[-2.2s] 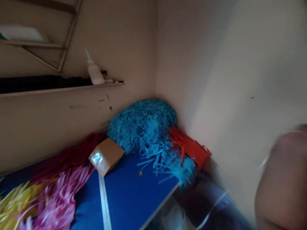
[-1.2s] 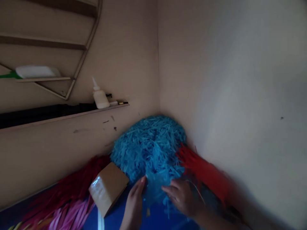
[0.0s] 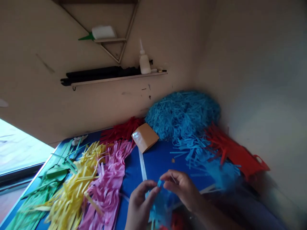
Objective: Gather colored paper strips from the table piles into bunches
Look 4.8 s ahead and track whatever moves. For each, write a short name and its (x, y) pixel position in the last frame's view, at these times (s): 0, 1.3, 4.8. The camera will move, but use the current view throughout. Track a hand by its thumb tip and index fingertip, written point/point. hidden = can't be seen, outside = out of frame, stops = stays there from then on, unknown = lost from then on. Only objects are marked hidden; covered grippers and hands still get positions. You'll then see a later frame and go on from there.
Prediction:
blue paper strip bunch: (159, 204) (163, 193) hidden
folded brown cardboard: (145, 137) (145, 137) (138, 143)
left hand: (158, 188)/(156, 187) (165, 190)/(164, 188) (125, 132)/(125, 129)
right hand: (162, 183)/(161, 184) (168, 183)/(166, 186) (139, 151)/(138, 145)

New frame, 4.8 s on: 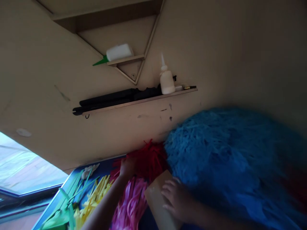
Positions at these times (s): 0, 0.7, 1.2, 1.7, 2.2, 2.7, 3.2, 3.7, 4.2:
red fringed paper bunch: (139, 160) (144, 159) (140, 155) (122, 140) outside outside outside outside hidden
folded brown cardboard: (161, 199) (162, 200) (162, 196) (160, 187) (174, 207) stops
left hand: (141, 165)/(141, 160) (143, 158)/(144, 160) (136, 148)/(133, 146) (114, 142)/(109, 131) outside outside outside outside outside
right hand: (162, 210)/(159, 196) (161, 216)/(161, 208) (158, 210)/(158, 193) (151, 189)/(149, 177) outside outside outside outside outside

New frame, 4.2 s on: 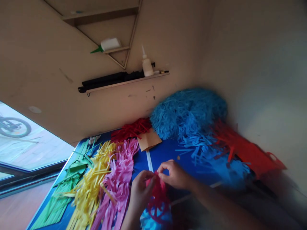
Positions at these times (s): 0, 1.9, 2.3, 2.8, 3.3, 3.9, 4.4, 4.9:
red fringed paper bunch: (156, 193) (167, 165) (162, 168) (163, 169) (161, 175) (163, 176) (163, 175) (166, 170)
left hand: (155, 175)/(155, 179) (161, 180)/(165, 179) (162, 174)/(164, 172) (182, 186)/(184, 178) (154, 209)/(156, 206) (158, 178)/(157, 180) (155, 174)/(155, 178) (157, 177)/(161, 177)
right hand: (160, 174)/(159, 177) (189, 166)/(187, 162) (165, 172)/(159, 167) (176, 158)/(169, 158) (174, 177)/(170, 178) (173, 169)/(173, 171) (169, 167)/(172, 168) (174, 156)/(175, 153)

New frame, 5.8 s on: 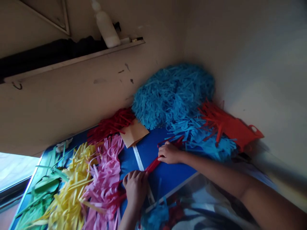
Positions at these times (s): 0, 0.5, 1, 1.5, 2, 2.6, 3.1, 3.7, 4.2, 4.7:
left hand: (145, 172)/(147, 175) (145, 168)/(144, 173) (150, 170)/(151, 168) (147, 169)/(149, 170) (142, 173)/(147, 172) (143, 170)/(143, 173) (142, 170)/(151, 168) (147, 164)/(148, 164) (142, 172)/(147, 171) (144, 172)/(145, 174)
right hand: (158, 159)/(161, 159) (160, 153)/(161, 153) (155, 162)/(158, 161) (153, 163)/(155, 163) (154, 160)/(156, 162) (160, 154)/(162, 154) (155, 161)/(156, 161) (150, 161)/(151, 158) (158, 157)/(160, 158) (162, 157)/(164, 156)

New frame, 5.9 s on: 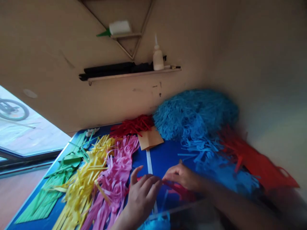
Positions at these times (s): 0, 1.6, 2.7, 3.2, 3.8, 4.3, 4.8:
red fringed paper bunch: (166, 185) (166, 204) (166, 202) (168, 202) (167, 200) (168, 201) (167, 196)
left hand: (157, 181)/(164, 182) (159, 184)/(158, 182) (165, 186)/(167, 187) (166, 190)/(167, 188) (169, 191)/(169, 189) (168, 193)/(172, 195) (173, 191)/(174, 194)

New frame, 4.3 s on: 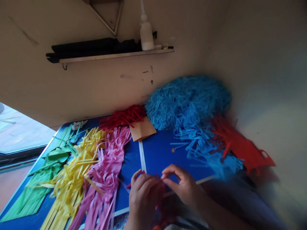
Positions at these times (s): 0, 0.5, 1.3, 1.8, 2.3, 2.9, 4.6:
red fringed paper bunch: (157, 190) (156, 186) (154, 201) (153, 198) (151, 195) (159, 208) outside
white string: hidden hidden hidden (219, 178) (239, 168) (155, 184) hidden
left hand: (158, 183)/(161, 184) (162, 180)/(163, 183) (189, 205)/(187, 211) unknown
right hand: (163, 179)/(162, 176) (166, 178)/(164, 177) (191, 207)/(190, 205) outside (294, 123)/(291, 130) (159, 188)/(159, 196) (179, 154)/(177, 151)

